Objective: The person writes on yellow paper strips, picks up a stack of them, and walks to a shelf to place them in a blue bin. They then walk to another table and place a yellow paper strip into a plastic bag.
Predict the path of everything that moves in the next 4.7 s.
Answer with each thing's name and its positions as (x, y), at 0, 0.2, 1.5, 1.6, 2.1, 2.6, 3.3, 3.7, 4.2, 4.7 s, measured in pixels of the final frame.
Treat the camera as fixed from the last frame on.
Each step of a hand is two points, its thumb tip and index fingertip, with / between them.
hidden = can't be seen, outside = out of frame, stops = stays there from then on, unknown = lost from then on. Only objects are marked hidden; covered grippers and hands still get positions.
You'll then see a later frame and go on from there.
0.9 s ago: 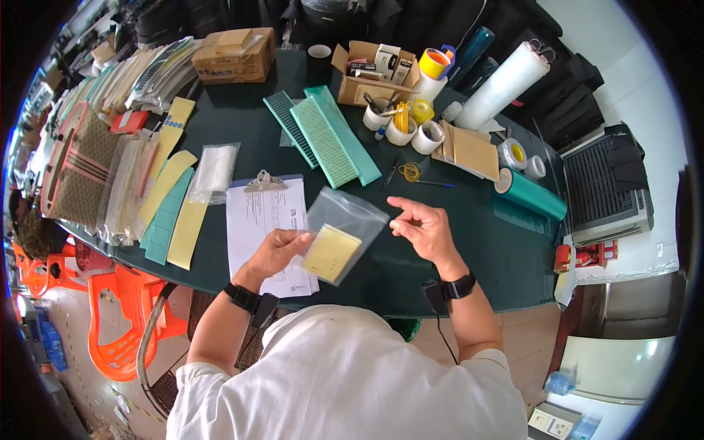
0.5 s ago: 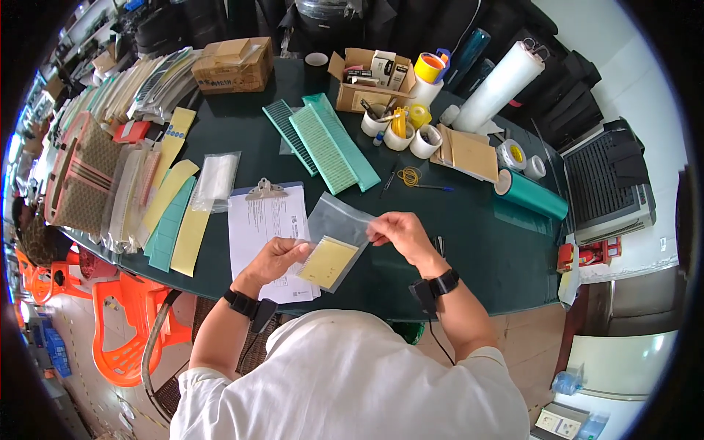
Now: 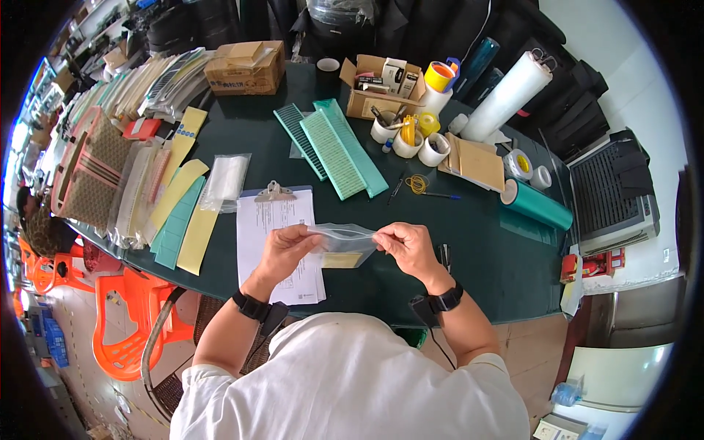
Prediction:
clear zip bag with yellow paper: (344, 244) (345, 245) (343, 263) (341, 263) (338, 264) (336, 262) (333, 277) (332, 279) (258, 194) (203, 208)
left hand: (318, 241)/(323, 236) (320, 237)/(326, 236) (337, 255)/(339, 251) (335, 253)/(336, 248) (332, 256)/(331, 254) (331, 255)/(329, 251) (304, 279)/(302, 278) (300, 277)/(299, 278) (213, 205)/(213, 202) (217, 232)/(216, 232)
right hand: (377, 239)/(377, 238) (379, 241)/(380, 240) (347, 256)/(348, 250) (345, 254)/(347, 248) (341, 257)/(343, 252) (339, 258)/(342, 252) (367, 271)/(372, 270) (365, 268)/(375, 266) (387, 264)/(388, 266) (384, 272)/(386, 274)

